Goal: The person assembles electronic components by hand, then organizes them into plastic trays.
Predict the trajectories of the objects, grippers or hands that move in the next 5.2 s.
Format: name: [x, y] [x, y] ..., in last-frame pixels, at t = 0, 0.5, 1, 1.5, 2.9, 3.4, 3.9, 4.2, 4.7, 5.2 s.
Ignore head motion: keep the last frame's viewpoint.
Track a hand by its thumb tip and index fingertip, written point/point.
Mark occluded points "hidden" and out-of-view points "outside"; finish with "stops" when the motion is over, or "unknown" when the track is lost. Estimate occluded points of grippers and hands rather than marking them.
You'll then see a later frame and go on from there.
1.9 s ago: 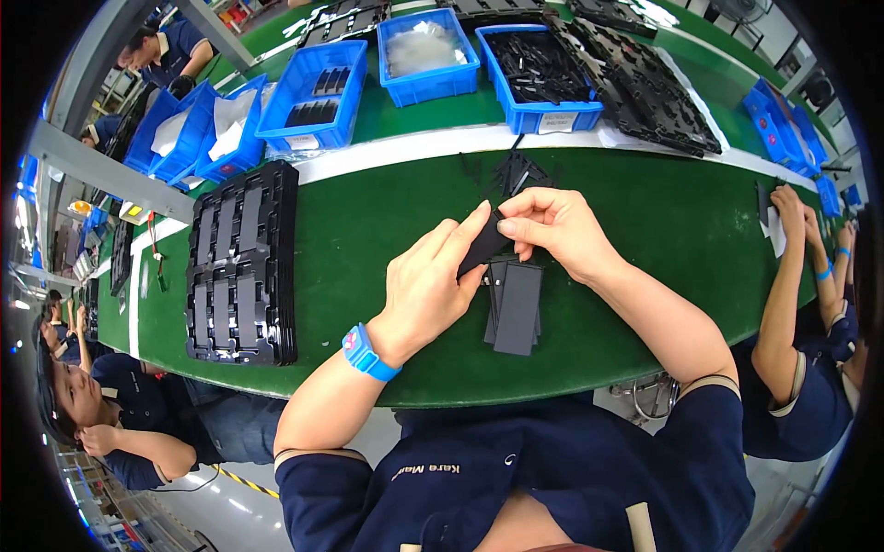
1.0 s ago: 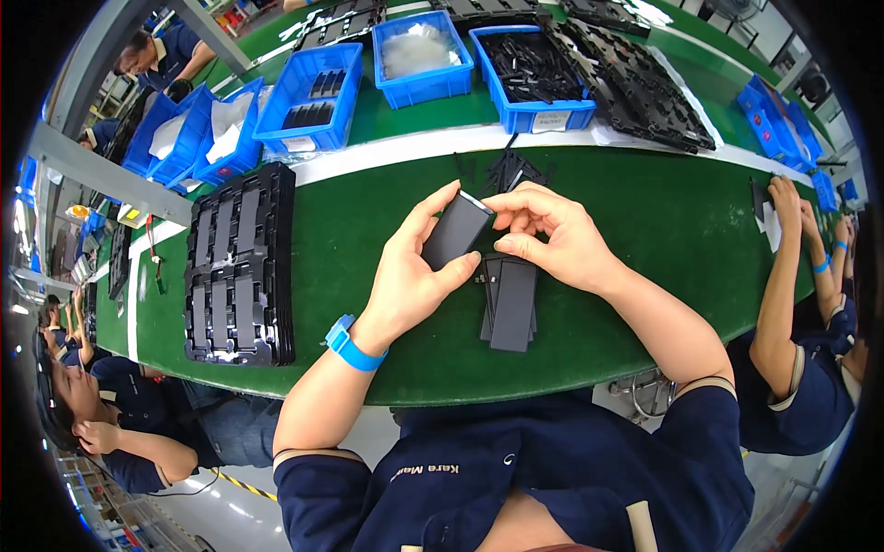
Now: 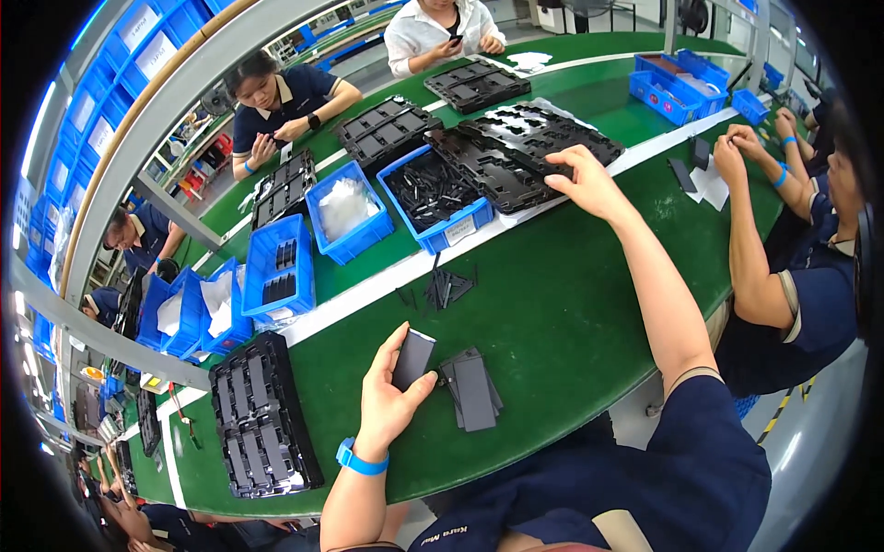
flat black battery: [413, 359] [412, 358] [373, 347] [336, 352] [310, 354] [319, 356] [286, 389] [234, 443] [227, 447] [214, 394]
black plastic tray: [525, 152] [528, 150] [446, 141] [349, 262] [371, 339] [377, 354] [346, 346] [285, 396] [263, 422] [263, 422]
left hand: [434, 379]/[405, 325] [433, 377]/[403, 323] [379, 353]/[359, 319] [335, 353]/[324, 314] [330, 357]/[298, 332] [341, 359]/[307, 332] [307, 392]/[267, 369] [250, 441]/[210, 430] [238, 446]/[210, 432] [222, 395]/[197, 381]
right hand: [547, 184]/[547, 163] [584, 189]/[578, 163] [494, 240]/[479, 227] [448, 370]/[425, 358] [448, 352]/[436, 292] [447, 361]/[430, 308] [436, 360]/[420, 302] [346, 405]/[336, 357] [350, 459]/[338, 437] [459, 376]/[438, 366]

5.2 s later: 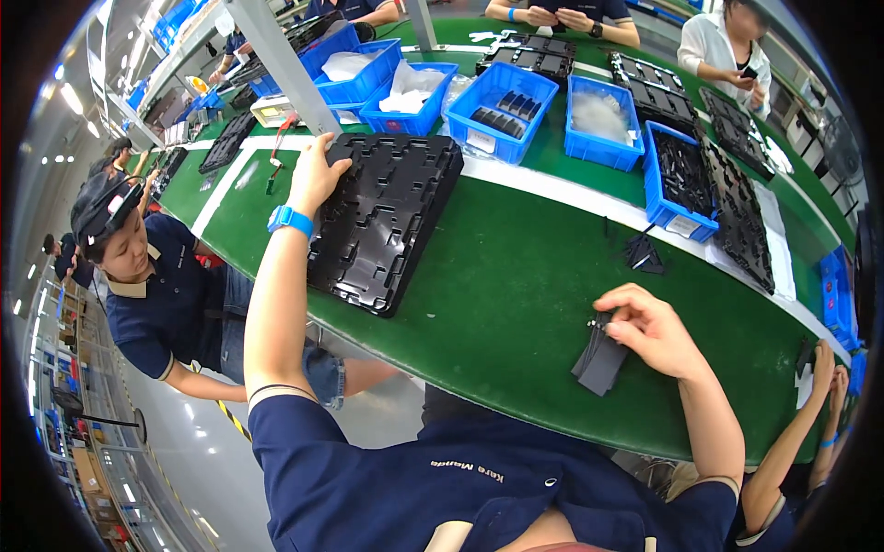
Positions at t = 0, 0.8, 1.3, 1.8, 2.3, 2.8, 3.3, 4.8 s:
flat black battery: [336, 156] [349, 162] [337, 166] [345, 171] [370, 172] stops
flat black battery: [604, 359] [604, 359] [604, 359] [604, 359] [604, 359] [602, 353] [603, 287] [608, 291]
left hand: [345, 162]/[330, 133] [340, 183]/[341, 167] [344, 170]/[325, 157] [350, 177]/[333, 160] [560, 291]/[570, 250] [592, 363]/[615, 309] [588, 295]/[593, 234] [582, 308]/[617, 257]
right hand: [608, 331]/[599, 308] [661, 321]/[657, 300] [655, 322]/[649, 305] [647, 325]/[639, 311] [647, 256]/[650, 244] [649, 268]/[653, 261] [654, 264]/[657, 259] [621, 278]/[615, 274]

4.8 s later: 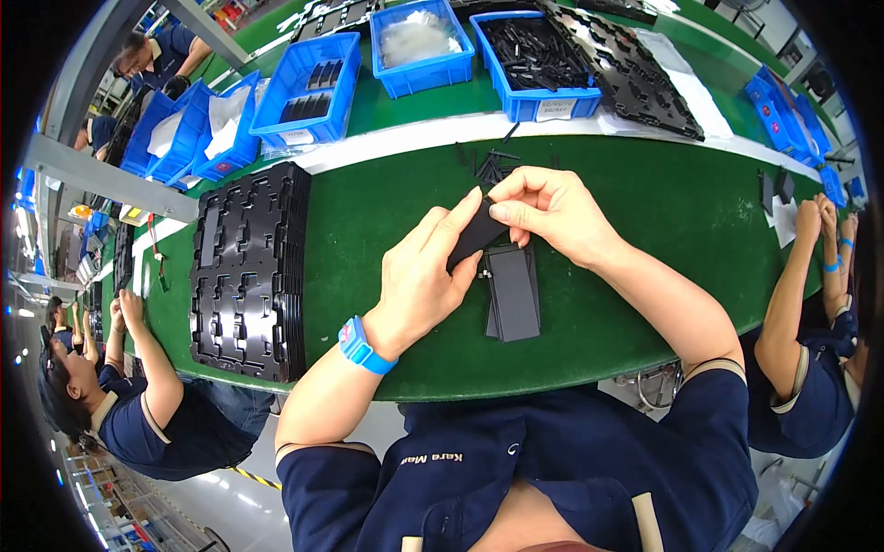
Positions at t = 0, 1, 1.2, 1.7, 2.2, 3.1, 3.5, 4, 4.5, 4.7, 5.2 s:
flat black battery: [477, 233] [441, 202] [439, 207] [454, 212] [453, 216] [457, 220] [441, 217] [210, 210] [228, 232] stops
left hand: [469, 256]/[475, 187] [452, 229]/[432, 160] [454, 233]/[431, 166] [463, 236]/[443, 168] [460, 238]/[444, 172] [462, 246]/[448, 177] [441, 240]/[427, 171] [221, 219]/[195, 200] [245, 228]/[231, 222] [246, 226]/[234, 214] [528, 313]/[512, 239]
right hand: [494, 207]/[486, 203] [539, 179]/[539, 168] [499, 197]/[497, 184] [493, 195]/[494, 194] [508, 185]/[510, 185] [504, 202]/[507, 202] [520, 176]/[522, 166] [542, 186]/[536, 167] [536, 182]/[531, 165] [535, 182]/[527, 161] [527, 191]/[529, 176]

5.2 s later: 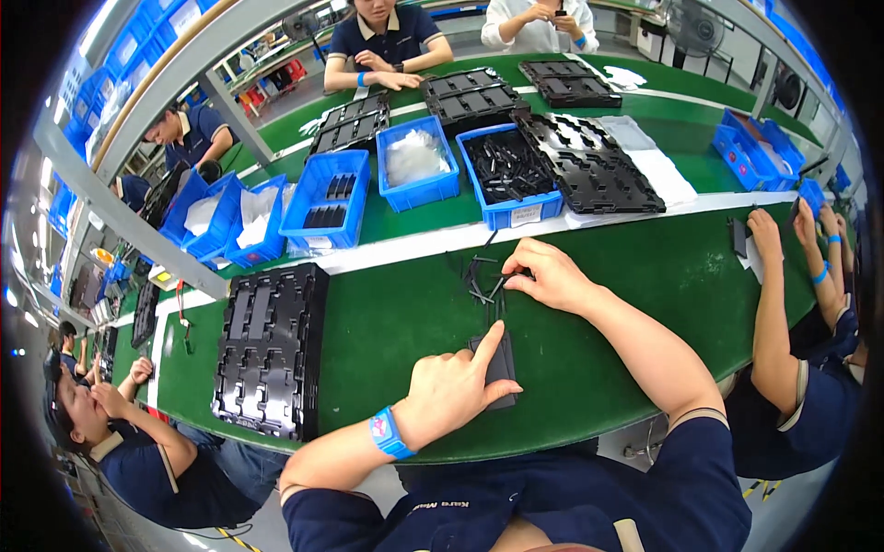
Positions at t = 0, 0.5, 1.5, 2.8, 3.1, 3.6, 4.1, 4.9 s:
flat black battery: [495, 367] [477, 364] [458, 319] [466, 319] [467, 321] [452, 314] [444, 306] [426, 297]
thin black strip: [515, 276] [509, 278] [494, 281] [471, 292] [471, 295] hidden hidden hidden
left hand: [511, 387]/[494, 326] [481, 378]/[479, 314] [462, 346]/[445, 280] [462, 342]/[457, 283] [464, 344]/[462, 284] [465, 337]/[446, 276] [459, 331]/[435, 270] [437, 318]/[414, 262]
right hand: [509, 287]/[510, 273] [520, 286]/[520, 276] [498, 286]/[492, 280] [479, 297]/[475, 295] [477, 303]/[474, 300] [489, 280]/[474, 277] [500, 307]/[495, 297] [497, 292]/[497, 269]

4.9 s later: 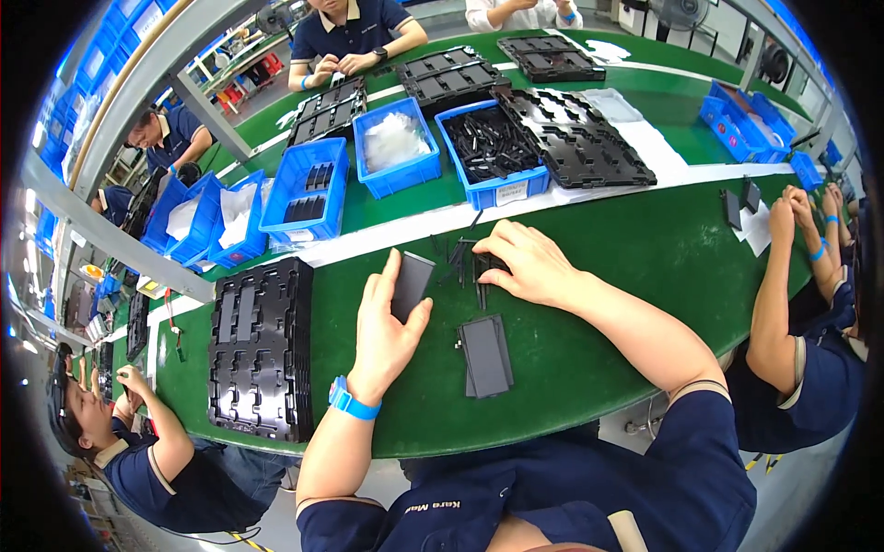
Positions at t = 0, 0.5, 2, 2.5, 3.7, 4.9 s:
flat black battery: [410, 286] [326, 292] [267, 310] stops
flat black battery: [485, 357] [485, 357] [488, 357] [444, 298] stops
thin black strip: hidden hidden [473, 242] [472, 237] [462, 278] hidden
left hand: [424, 307]/[396, 251] [341, 303]/[308, 270] [504, 377]/[488, 320] [440, 319]/[422, 262] [448, 330]/[448, 269] [446, 325]/[436, 262]
right hand: [485, 276]/[484, 252] [493, 266]/[498, 252] [487, 250]/[483, 239] [488, 244]/[483, 238] [467, 288]/[467, 284] [463, 267]/[464, 282]

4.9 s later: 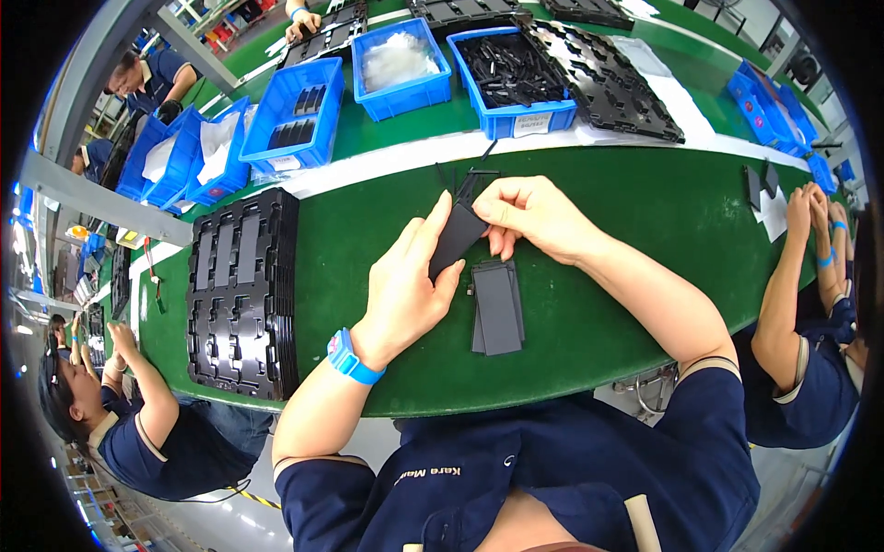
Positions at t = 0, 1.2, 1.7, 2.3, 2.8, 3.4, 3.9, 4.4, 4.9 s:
flat black battery: [457, 239] [463, 239] [463, 243] [466, 248] [442, 231] [411, 229] [201, 332] [205, 345] hidden
left hand: [451, 267]/[445, 193] [455, 267]/[452, 197] [459, 268]/[455, 197] [462, 275]/[463, 201] [455, 258]/[417, 181] [423, 255]/[392, 189] [205, 334]/[184, 324] [209, 339]/[201, 332] unknown
right hand: [477, 201]/[475, 219] [475, 212]/[470, 218] [478, 213]/[473, 218] [476, 219]/[474, 226] [508, 177]/[495, 153] [519, 166]/[523, 163] [515, 176]/[507, 170] [517, 181]/[510, 174] [513, 185]/[508, 173]

